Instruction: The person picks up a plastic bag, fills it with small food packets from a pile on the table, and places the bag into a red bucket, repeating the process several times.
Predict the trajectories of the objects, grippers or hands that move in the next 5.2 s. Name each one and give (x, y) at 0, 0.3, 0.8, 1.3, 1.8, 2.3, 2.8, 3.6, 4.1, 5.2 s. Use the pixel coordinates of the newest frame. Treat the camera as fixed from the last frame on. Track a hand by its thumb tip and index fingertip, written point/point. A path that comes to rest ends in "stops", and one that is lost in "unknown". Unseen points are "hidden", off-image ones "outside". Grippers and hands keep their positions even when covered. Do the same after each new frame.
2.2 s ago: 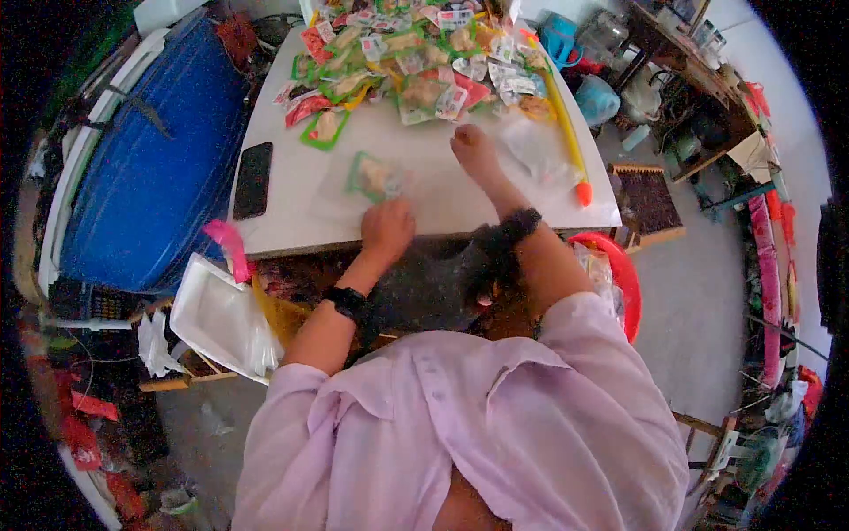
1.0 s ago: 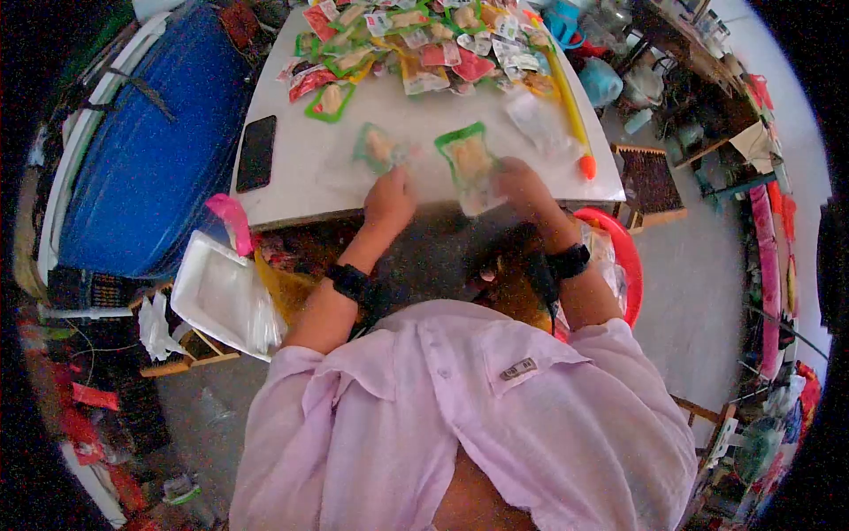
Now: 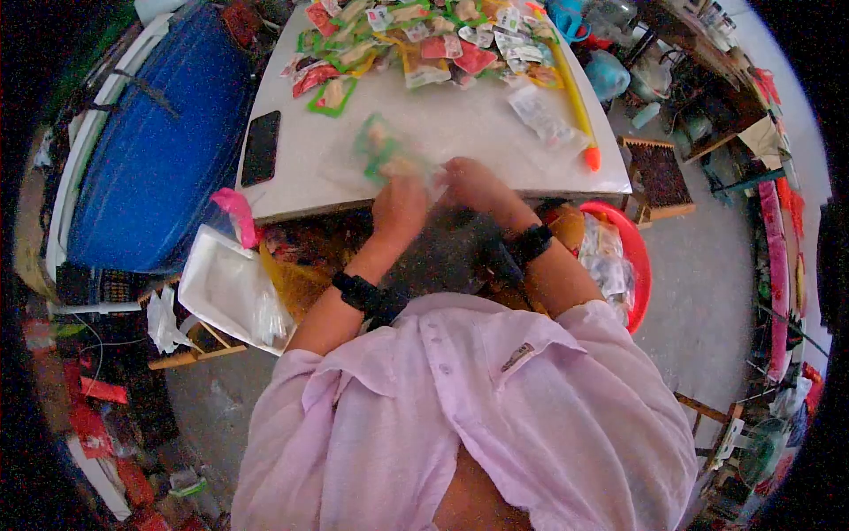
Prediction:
clear plastic bag: (382, 157) (381, 155) (381, 161) (376, 159) (369, 157) (408, 185) (501, 264) (641, 276) (621, 257) hidden
green food packet: (398, 167) (385, 165) (372, 168) (368, 165) (355, 160) hidden hidden hidden hidden hidden
left hand: (419, 192)/(414, 182) (423, 189)/(420, 179) (409, 211)/(405, 199) (396, 201)/(391, 200) (396, 215)/(390, 201) (372, 194)/(385, 175) (429, 230)/(439, 223) (368, 246)/(366, 243) (324, 236)/(322, 231) (237, 301)/(239, 301)
right hand: (440, 198)/(438, 186) (431, 187)/(432, 179) (434, 192)/(434, 186) (408, 199)/(414, 201) (412, 198)/(412, 188) (438, 187)/(443, 171) (541, 262)/(545, 255) (661, 266)/(661, 268) (605, 243)/(608, 241) (561, 223)/(566, 211)

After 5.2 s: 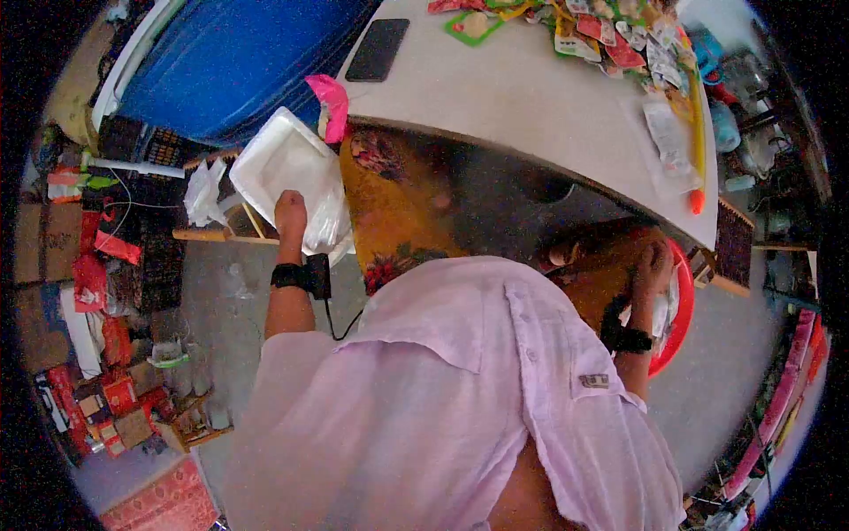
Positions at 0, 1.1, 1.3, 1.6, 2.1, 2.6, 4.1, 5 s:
clear plastic bag: (318, 212) (528, 143) (529, 147) (539, 143) (535, 140) (540, 109) (507, 83) (527, 90)
red food packet: (594, 28) (594, 28) (594, 28) (594, 28) (594, 28) (594, 28) (613, 49) (602, 138)
left hand: (296, 193)/(297, 194) (542, 116)/(538, 117) (545, 127)/(539, 124) (546, 139)/(539, 125) (527, 123)/(525, 107) (530, 112)/(529, 94) (526, 118)/(520, 114) (545, 112)/(537, 111)
right hand: (651, 249)/(659, 240) (530, 133)/(527, 139) (537, 143)/(539, 146) (536, 140)/(538, 142) (547, 139)/(546, 130) (552, 115)/(551, 105) (613, 55)/(614, 57) (631, 159)/(631, 156)

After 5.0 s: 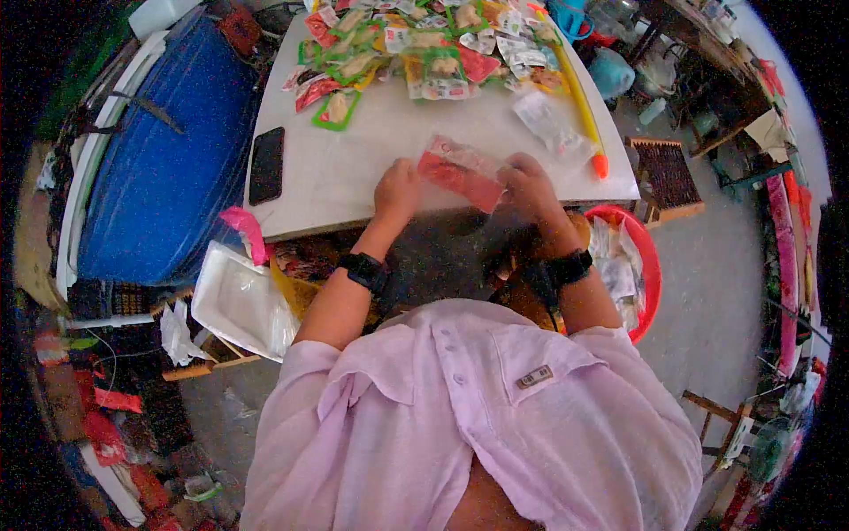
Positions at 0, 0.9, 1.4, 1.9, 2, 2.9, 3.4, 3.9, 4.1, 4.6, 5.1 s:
clear plastic bag: (391, 157) (398, 153) (391, 154) (394, 156) (394, 157) (389, 161) (398, 162) (398, 161) (400, 159) (406, 173) (407, 171)
red food packet: (463, 173) (394, 153) (389, 149) (390, 151) (390, 153) (385, 157) (399, 159) (399, 158) (398, 158) (403, 160) (409, 160)
red food packet: (478, 64) (478, 64) (478, 65) (492, 75) (501, 81) (440, 159) (502, 162) (478, 196) (475, 200) (400, 185) (392, 181)
left hand: (414, 169)/(409, 170) (435, 177)/(433, 168) (433, 184)/(430, 172) (435, 184)/(434, 167) (435, 184)/(435, 167) (459, 180)/(462, 174) (445, 194)/(433, 170) (429, 182)/(424, 173) (441, 183)/(434, 174) (441, 192)/(436, 190) (439, 209)/(440, 192)
right hand: (500, 174)/(501, 170) (454, 169)/(458, 169) (487, 76)/(491, 77) (505, 87)/(510, 78) (513, 94)/(518, 84) (513, 170)/(509, 164) (540, 178)/(537, 176) (513, 200)/(510, 200) (502, 201)/(500, 197) (453, 199)/(454, 194) (461, 179)/(460, 170)

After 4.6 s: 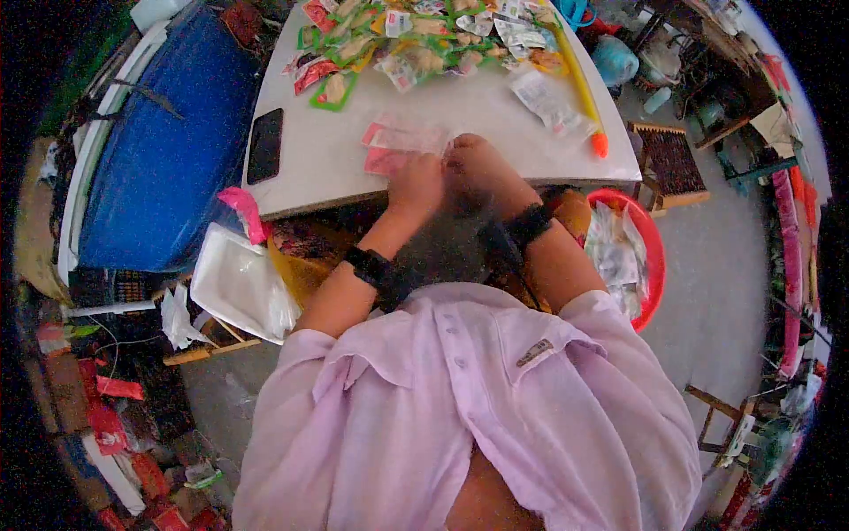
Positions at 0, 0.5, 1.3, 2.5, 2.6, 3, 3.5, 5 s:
clear plastic bag: (402, 149) (403, 147) (411, 175) (603, 291) (598, 289) hidden hidden hidden
red food packet: (398, 135) (405, 136) (416, 178) (598, 292) (593, 291) hidden hidden hidden
red food packet: (395, 159) (387, 156) (416, 191) (593, 298) (588, 297) hidden hidden hidden
clear plastic bag: hidden hidden hidden hidden hidden hidden (278, 306) (386, 149)
left hand: (436, 166)/(431, 165) (433, 181)/(434, 164) (389, 159)/(397, 141) (370, 235)/(370, 232) (360, 233)/(360, 230) (265, 259)/(260, 255) (264, 297)/(264, 299) (364, 143)/(358, 142)
right hand: (448, 173)/(449, 168) (457, 156)/(457, 147) (458, 160)/(454, 131) (642, 298)/(641, 301) (623, 296)/(622, 298) (605, 227)/(609, 219) (565, 212)/(571, 199) (407, 149)/(406, 139)

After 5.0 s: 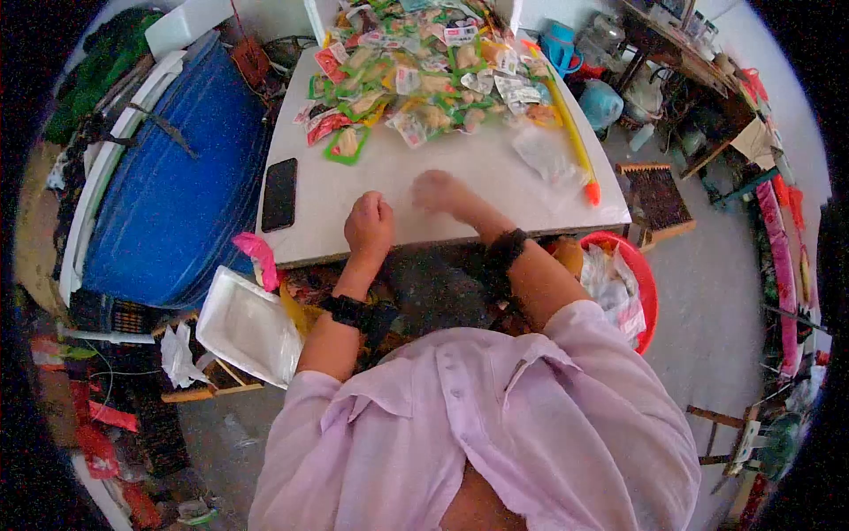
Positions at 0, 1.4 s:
green food packet: (419, 125) (470, 205)
left hand: (383, 201)/(378, 199) (434, 210)/(427, 200)
right hand: (419, 206)/(418, 196) (498, 195)/(489, 194)

